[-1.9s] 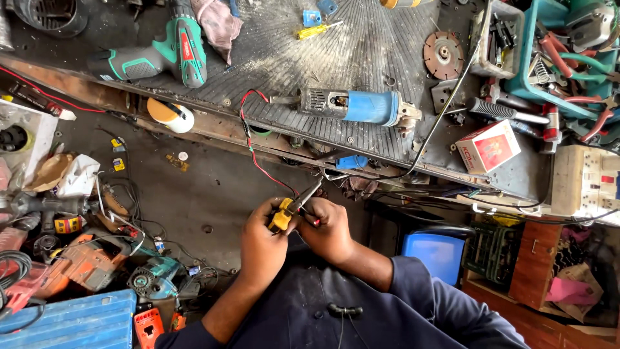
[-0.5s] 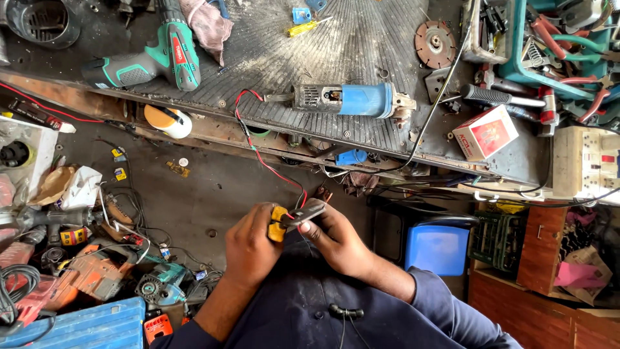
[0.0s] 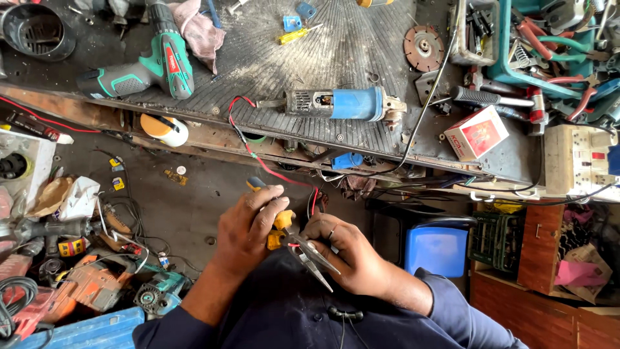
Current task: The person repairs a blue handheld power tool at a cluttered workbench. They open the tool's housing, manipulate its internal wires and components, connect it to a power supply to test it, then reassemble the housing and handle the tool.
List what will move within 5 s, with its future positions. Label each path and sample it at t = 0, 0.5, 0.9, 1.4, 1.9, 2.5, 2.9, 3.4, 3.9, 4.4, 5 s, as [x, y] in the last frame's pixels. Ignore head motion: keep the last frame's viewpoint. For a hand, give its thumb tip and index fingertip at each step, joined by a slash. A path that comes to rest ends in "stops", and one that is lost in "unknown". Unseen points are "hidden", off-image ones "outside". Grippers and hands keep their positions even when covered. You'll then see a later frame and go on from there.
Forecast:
yellow-handled long-nose pliers: [286, 233] [294, 224] [299, 207] [363, 93] [391, 48] stops
red and black power wire: [271, 172] [275, 172] [269, 169] [360, 189] [340, 138] [308, 125] [272, 104] [268, 110] [269, 111] [276, 117] [316, 119]
left hand: [284, 214]/[284, 199] [295, 228]/[294, 210] [303, 213]/[297, 200] [367, 111]/[346, 90] [432, 134]/[454, 125] [375, 146]/[361, 163] [352, 149]/[351, 138] [324, 153]/[337, 139] [317, 149]/[321, 139] [343, 150]/[344, 146] [361, 150]/[364, 136]
right hand: [310, 246]/[306, 241] [306, 255]/[304, 235] [299, 218]/[313, 217] [413, 188]/[404, 189] [442, 173]/[425, 182] [401, 151]/[396, 155] [366, 154]/[357, 165] [350, 160]/[345, 170] [341, 163]/[336, 172] [355, 155]/[351, 162] [364, 158]/[361, 165]

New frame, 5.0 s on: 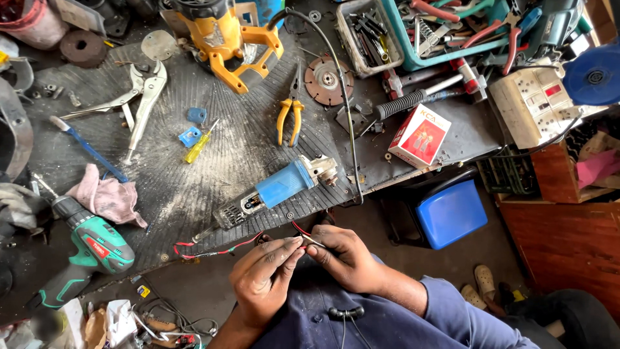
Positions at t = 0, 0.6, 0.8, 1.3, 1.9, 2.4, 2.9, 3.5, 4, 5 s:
red and black power wire: [242, 243] [249, 239] [249, 237] [285, 228] [286, 228] [282, 230] [250, 241] [236, 243] [233, 245] [245, 252]
left hand: [300, 249]/[295, 238] [327, 233]/[324, 225] [340, 231]/[331, 217] [343, 222]/[336, 223] [334, 233]/[338, 247] [321, 236]/[329, 248] [291, 249]/[287, 239] [269, 267]/[263, 254] [263, 267]/[267, 254] [264, 292]/[259, 285]
right hand: [308, 250]/[310, 253] [334, 217]/[334, 222] [344, 212]/[346, 220] [361, 220]/[357, 214] [361, 236]/[357, 231] [350, 240]/[345, 234] [309, 250]/[307, 244] [280, 270]/[281, 265] [274, 277]/[267, 266] [281, 287]/[284, 287]

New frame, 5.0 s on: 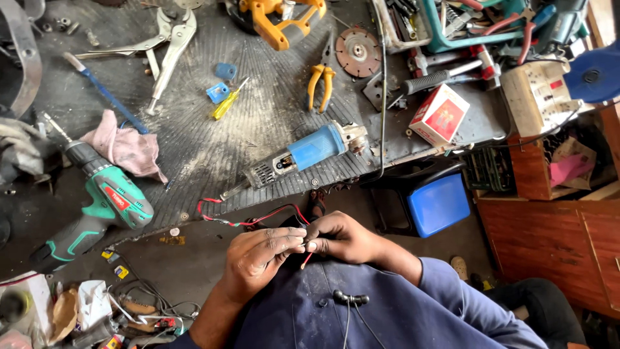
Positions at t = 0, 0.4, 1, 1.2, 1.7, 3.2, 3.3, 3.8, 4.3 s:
blue angle grinder: [306, 153] [306, 153] [306, 153] [306, 153] [297, 149] [405, 121] [418, 120] [432, 115] [410, 98]
red and black power wire: [276, 211] [275, 210] [297, 206] [294, 202] [314, 204] [375, 94] [398, 110] [403, 191] [394, 176]
left hand: [300, 248]/[298, 239] [303, 246]/[303, 238] [305, 230]/[300, 223] [264, 203]/[252, 197] [271, 185]/[224, 167] [426, 140]/[442, 113] [388, 104]/[384, 79] [461, 128]/[444, 88] [391, 95]/[382, 61]
right hand: [308, 249]/[310, 250] [311, 243]/[309, 247] [317, 233]/[312, 237] [344, 208]/[340, 214] [398, 189]/[392, 196] [426, 161]/[427, 158] [429, 154]/[428, 149] [437, 142]/[437, 134] [572, 106]/[561, 105]

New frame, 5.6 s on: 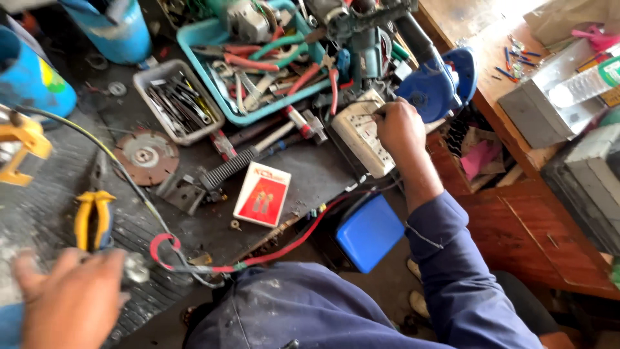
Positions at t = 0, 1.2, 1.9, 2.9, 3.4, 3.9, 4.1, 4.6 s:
blue angle grinder: [48, 305] [57, 310] [71, 301] [89, 313] [92, 334] outside [96, 308] [130, 272]
red and black power wire: [276, 255] [307, 237] [305, 226] [328, 225] [304, 204] [281, 183] [271, 174] [277, 179]
left hand: [118, 296]/[116, 264] [188, 326]/[180, 316] [33, 307]/[36, 285] [47, 340]/[58, 307] outside/[56, 336] outside [121, 329]/[72, 327] [152, 294]/[107, 291]
right hand: [374, 117]/[377, 114] [368, 114]/[376, 115] [358, 107]/[363, 106] [362, 111]/[365, 115] unknown

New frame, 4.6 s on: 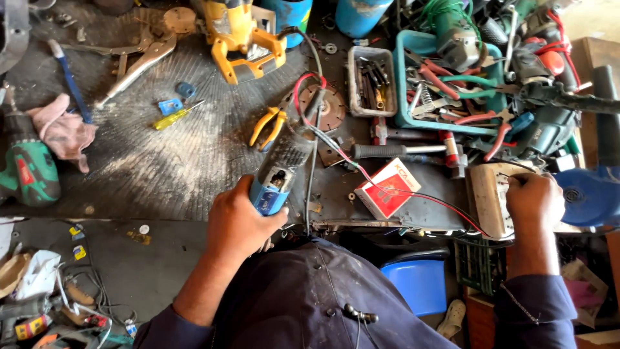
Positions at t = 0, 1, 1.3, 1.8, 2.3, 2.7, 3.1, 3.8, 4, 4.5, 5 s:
blue angle grinder: [275, 184] [263, 189] [265, 189] [273, 193] [287, 178] [301, 183] [283, 194] [297, 200] stops
red and black power wire: [383, 188] [347, 186] [345, 183] [346, 182] [391, 196] [397, 216] [388, 220] [404, 224] stops
left hand: [283, 209]/[258, 187] [281, 214]/[276, 207] [283, 212]/[276, 205] [288, 210]/[276, 203] [300, 202]/[281, 188] [304, 209]/[281, 191] [284, 209]/[293, 202] [302, 224]/[297, 204] [304, 224]/[299, 203] stops
right hand: [513, 178]/[520, 179] [535, 239]/[537, 237] [524, 234]/[528, 236] [532, 230]/[534, 236] [512, 218]/[521, 216] [513, 220]/[522, 218] [511, 220]/[521, 219] [513, 218]/[527, 223] [513, 218]/[526, 220] stops

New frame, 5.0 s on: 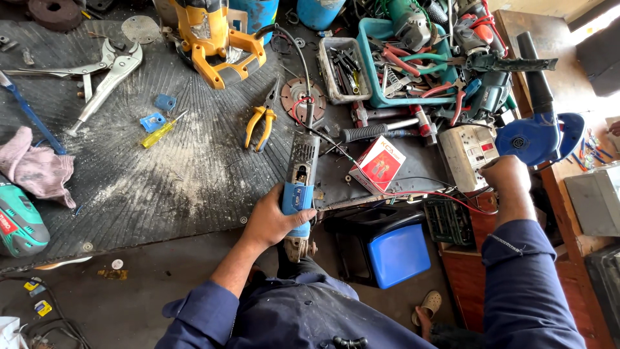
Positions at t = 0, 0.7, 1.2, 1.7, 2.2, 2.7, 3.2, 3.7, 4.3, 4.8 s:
blue angle grinder: [298, 194] [299, 195] [299, 195] [299, 196] [304, 202] stops
left hand: [313, 214]/[299, 193] [314, 214]/[300, 194] [314, 214]/[299, 194] [314, 214]/[299, 195] [318, 227]/[299, 200] stops
right hand: [476, 170]/[484, 169] [476, 171]/[484, 170] [475, 171]/[485, 170] [475, 171]/[484, 171] [475, 172]/[484, 171] [474, 173]/[484, 172] [473, 174]/[484, 172] [473, 174]/[484, 173] [474, 172]/[484, 169] [462, 146]/[468, 145]

